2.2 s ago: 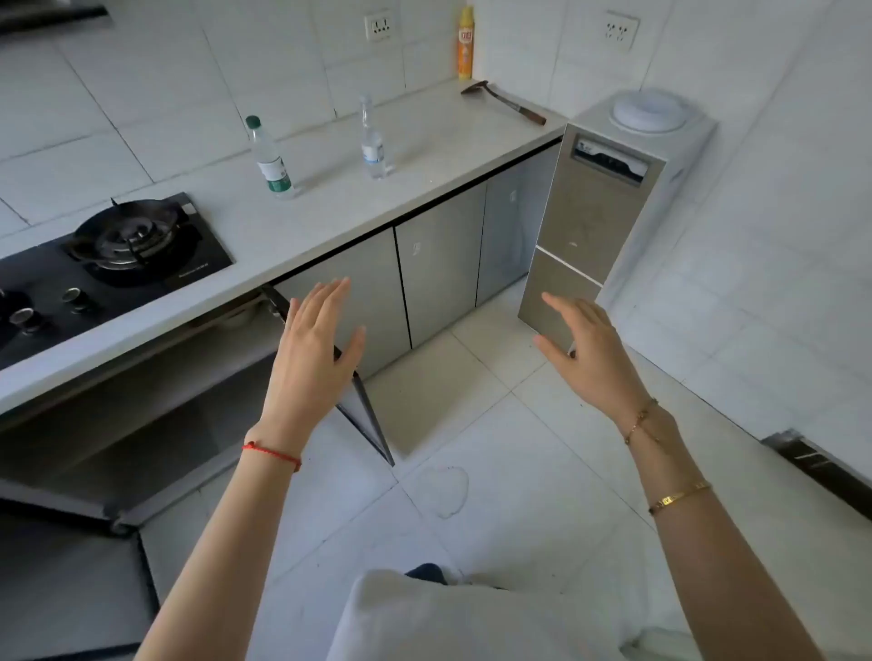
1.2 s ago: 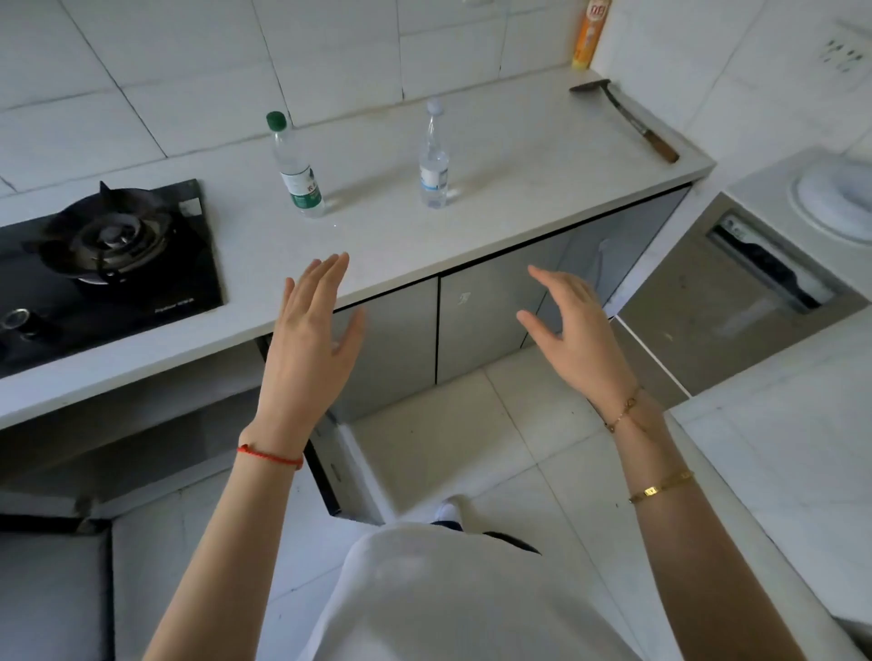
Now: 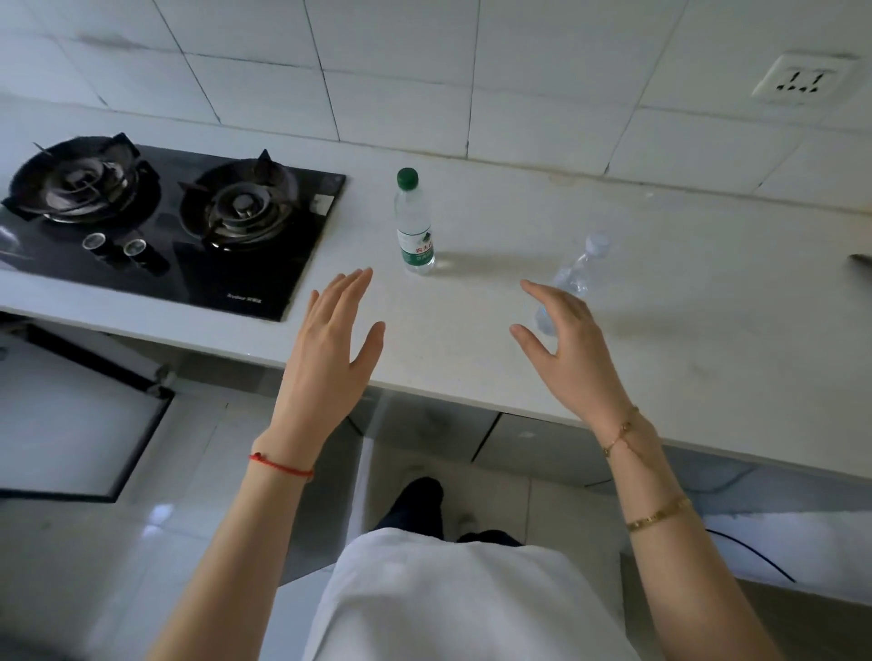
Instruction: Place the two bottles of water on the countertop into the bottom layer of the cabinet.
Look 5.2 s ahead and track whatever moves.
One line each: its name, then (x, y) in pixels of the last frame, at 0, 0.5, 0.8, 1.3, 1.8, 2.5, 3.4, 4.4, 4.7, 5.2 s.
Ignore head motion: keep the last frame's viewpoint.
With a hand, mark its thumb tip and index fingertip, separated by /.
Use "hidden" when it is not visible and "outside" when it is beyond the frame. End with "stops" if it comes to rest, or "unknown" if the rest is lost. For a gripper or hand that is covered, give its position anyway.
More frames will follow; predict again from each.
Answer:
green-capped water bottle: (414, 222) (414, 222) (414, 222) (414, 222) (417, 230) (374, 307) outside outside outside outside
clear water bottle with pale cap and blue label: (572, 282) (572, 282) (572, 282) (572, 282) (564, 292) (502, 315) (179, 637) outside outside outside
left hand: (378, 323)/(365, 269) (374, 249)/(374, 202) (388, 220)/(392, 175) (409, 189)/(412, 155) (401, 200)/(414, 178) (365, 289)/(361, 262) outside outside outside outside
right hand: (516, 326)/(525, 285) (490, 277)/(509, 243) (523, 251)/(544, 219) (560, 253)/(580, 226) (592, 260)/(581, 240) (516, 296)/(506, 267) outside outside outside outside

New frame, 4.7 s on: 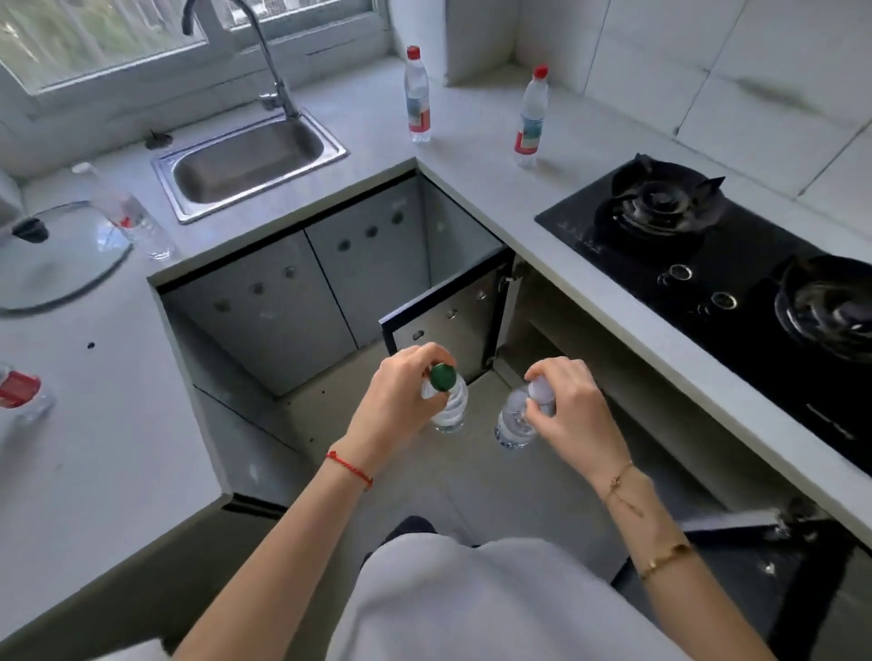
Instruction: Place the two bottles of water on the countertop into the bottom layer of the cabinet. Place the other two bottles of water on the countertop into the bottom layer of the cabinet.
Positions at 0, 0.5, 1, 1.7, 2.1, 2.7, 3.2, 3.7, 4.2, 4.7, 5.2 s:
green-capped water bottle: (447, 399) (472, 295) (504, 310) (516, 351) (524, 347) stops
clear water bottle with pale cap and blue label: (522, 414) (511, 325) (524, 328) (529, 362) (531, 360) stops
left hand: (439, 397)/(449, 370) (471, 301)/(478, 283) (502, 314)/(508, 302) (519, 349)/(521, 343) (529, 344)/(530, 340) (526, 348)/(529, 341) (525, 347)/(529, 339) (523, 346)/(527, 335) (511, 337)/(518, 326) (479, 287)/(492, 266) (413, 296)/(417, 265)
right hand: (535, 403)/(530, 383) (524, 315)/(524, 300) (528, 326)/(531, 316) (532, 357)/(534, 356) (538, 352)/(539, 354) (537, 353)/(542, 351) (538, 353)/(544, 350) (535, 354)/(548, 346) (529, 347)/(542, 340) (532, 319)/(556, 306) (521, 313)/(544, 282)

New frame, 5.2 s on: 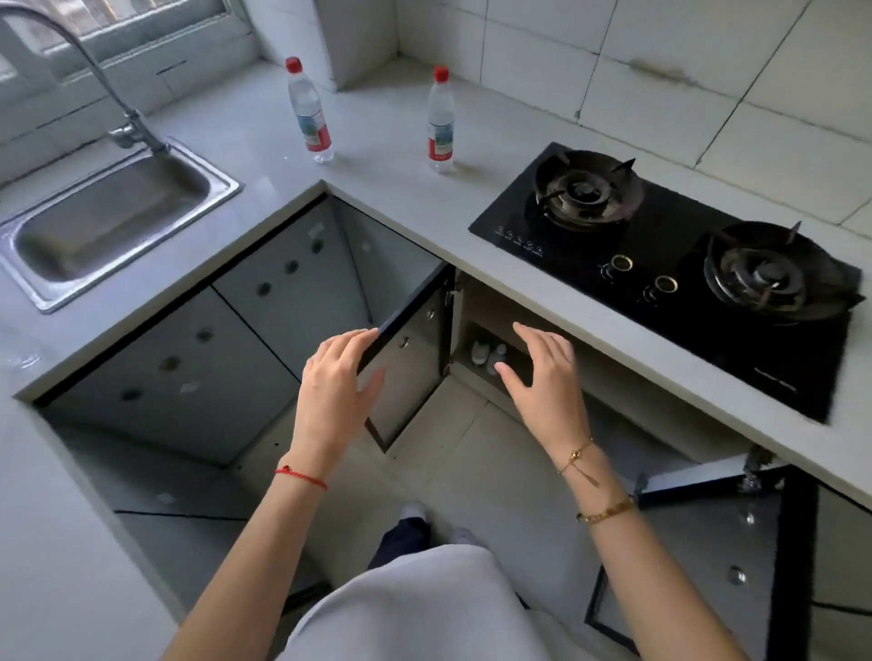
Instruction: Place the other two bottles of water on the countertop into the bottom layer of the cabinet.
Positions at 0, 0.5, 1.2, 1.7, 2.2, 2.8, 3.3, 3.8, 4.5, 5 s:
red-capped water bottle with red and blue label: (309, 112) (309, 112) (309, 112) (309, 112) (309, 112) (309, 112) (327, 148) (326, 158) (296, 233) (359, 299)
red-capped water bottle with red and blue label: (440, 121) (440, 121) (440, 121) (440, 121) (440, 121) (440, 121) (458, 155) (410, 168) (333, 282) (395, 371)
left hand: (378, 370)/(373, 334) (227, 454)/(198, 422) (67, 255)/(45, 223) (119, 158)/(114, 131) (231, 75)/(229, 48) (300, 65)/(301, 43) (297, 71)/(306, 59) (291, 87)/(297, 73) (257, 182)/(272, 168) (340, 267)/(364, 251)
right hand: (501, 363)/(517, 323) (378, 382)/(381, 335) (211, 235)/(219, 200) (232, 176)/(251, 148) (324, 107)/(345, 83) (418, 65)/(434, 46) (426, 74)/(432, 63) (370, 91)/(383, 70) (290, 226)/(311, 207) (380, 343)/(405, 325)

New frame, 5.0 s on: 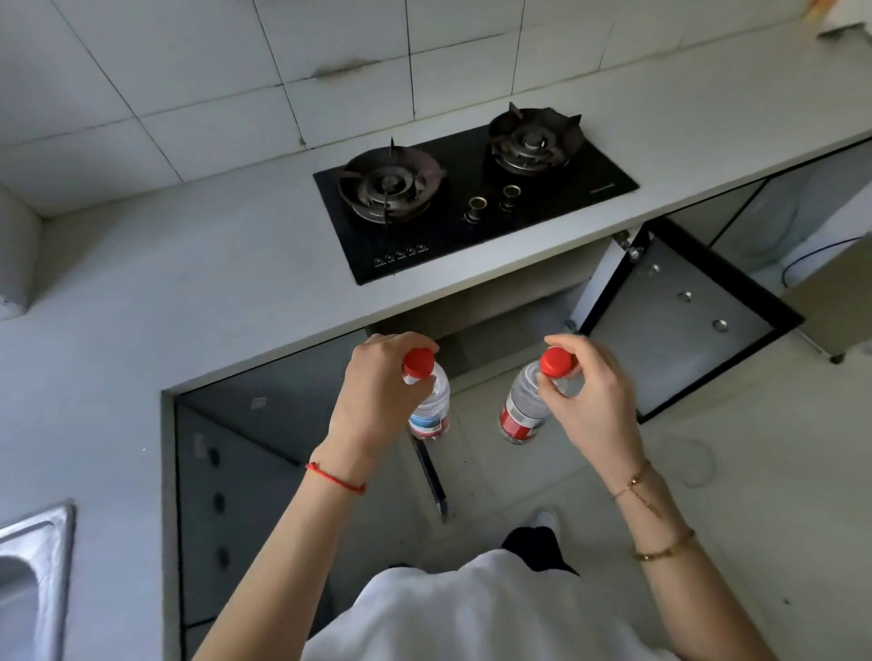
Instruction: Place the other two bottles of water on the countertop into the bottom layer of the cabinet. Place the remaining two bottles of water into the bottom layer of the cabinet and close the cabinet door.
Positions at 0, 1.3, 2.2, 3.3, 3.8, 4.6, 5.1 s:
red-capped water bottle with red and blue label: (426, 397) (533, 276) (480, 351) (496, 326) stops
red-capped water bottle with red and blue label: (531, 398) (547, 277) (485, 347) (502, 327) stops
left hand: (431, 378)/(432, 344) (508, 307)/(504, 297) (461, 354)/(457, 345) (464, 352)/(454, 343) (493, 338)/(480, 323) (681, 616)/(646, 626) outside
right hand: (542, 380)/(549, 344) (536, 297)/(533, 285) (475, 344)/(472, 339) (486, 345)/(482, 331) (521, 317)/(511, 300) (617, 420)/(578, 397) outside

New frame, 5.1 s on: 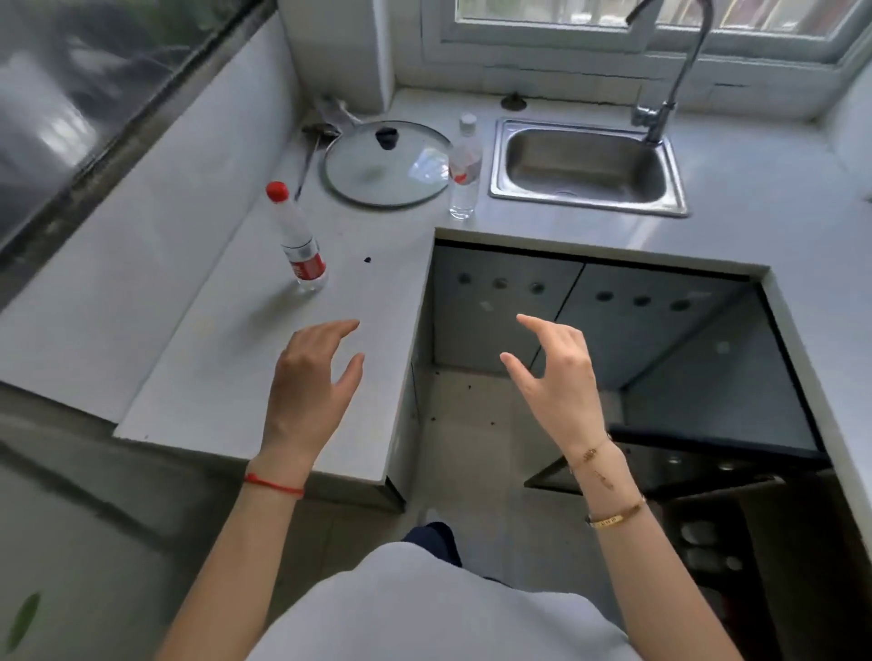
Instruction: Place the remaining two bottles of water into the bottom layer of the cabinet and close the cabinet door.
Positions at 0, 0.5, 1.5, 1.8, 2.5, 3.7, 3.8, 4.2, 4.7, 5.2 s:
red-capped water bottle with red label: (297, 238) (297, 238) (299, 243) (305, 241) (388, 241) outside outside outside outside outside
white-capped water bottle with red label: (465, 169) (465, 169) (464, 163) (464, 164) (486, 233) outside outside outside outside outside
left hand: (361, 360)/(354, 323) (299, 235)/(280, 200) (285, 196)/(282, 176) (298, 197)/(296, 177) (387, 206)/(393, 180) outside outside outside outside outside
right hand: (505, 357)/(522, 319) (440, 244)/(445, 212) (468, 130)/(464, 111) (471, 132)/(465, 115) (494, 203)/(496, 173) outside outside outside outside outside

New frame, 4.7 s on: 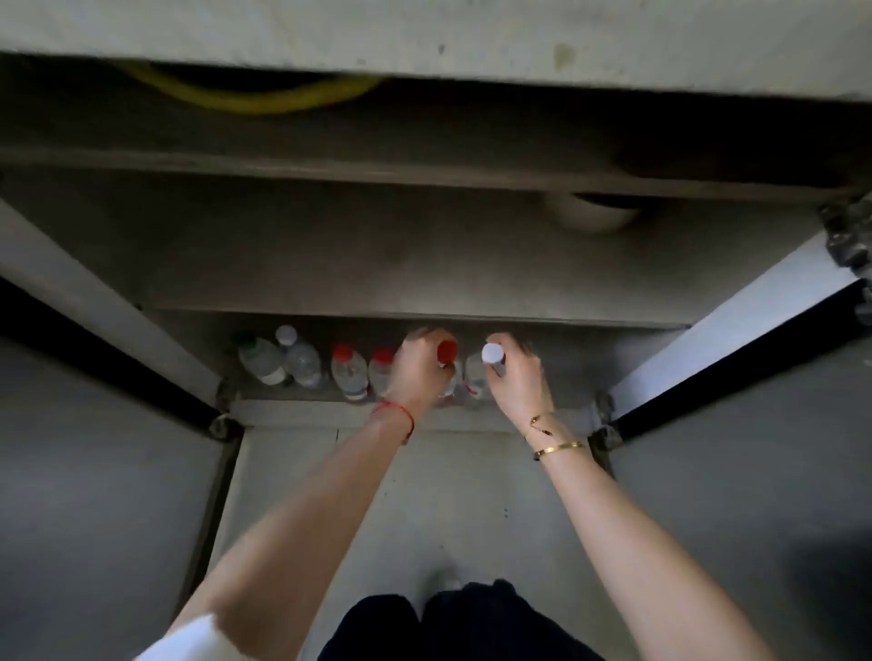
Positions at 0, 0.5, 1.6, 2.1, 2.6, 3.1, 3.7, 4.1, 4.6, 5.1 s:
red-capped water bottle with red label: (447, 372) (446, 382) (440, 405) stops
white-capped water bottle with red label: (480, 371) (474, 381) (475, 408) stops
grey cabinet door with black frame and three vents: (95, 484) (95, 484) (95, 484) (95, 484) outside (12, 588) (163, 444) (211, 340) (188, 338) (167, 393)
left hand: (441, 367)/(452, 351) (446, 369)/(453, 354) outside unknown
right hand: (491, 365)/(489, 346) (485, 375)/(483, 358) outside unknown

